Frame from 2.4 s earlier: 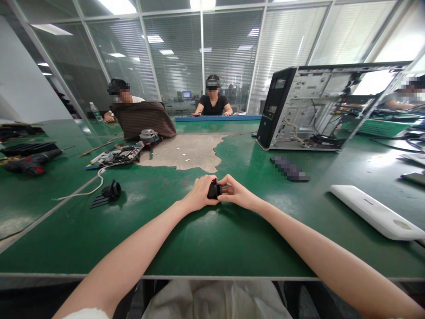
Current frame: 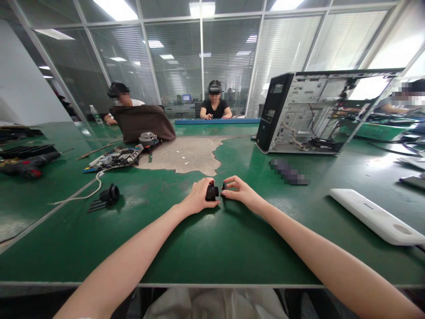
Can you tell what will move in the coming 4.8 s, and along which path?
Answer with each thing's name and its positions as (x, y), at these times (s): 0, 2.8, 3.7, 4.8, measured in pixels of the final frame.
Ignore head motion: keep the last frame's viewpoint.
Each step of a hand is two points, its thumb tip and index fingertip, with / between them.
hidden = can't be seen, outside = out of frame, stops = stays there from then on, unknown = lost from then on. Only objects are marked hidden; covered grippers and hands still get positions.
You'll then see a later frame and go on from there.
black plastic slotted bracket: (211, 192) (217, 191) stops
left hand: (219, 203)/(216, 185) (253, 255)/(267, 228) (224, 203)/(226, 186) (224, 202)/(224, 185)

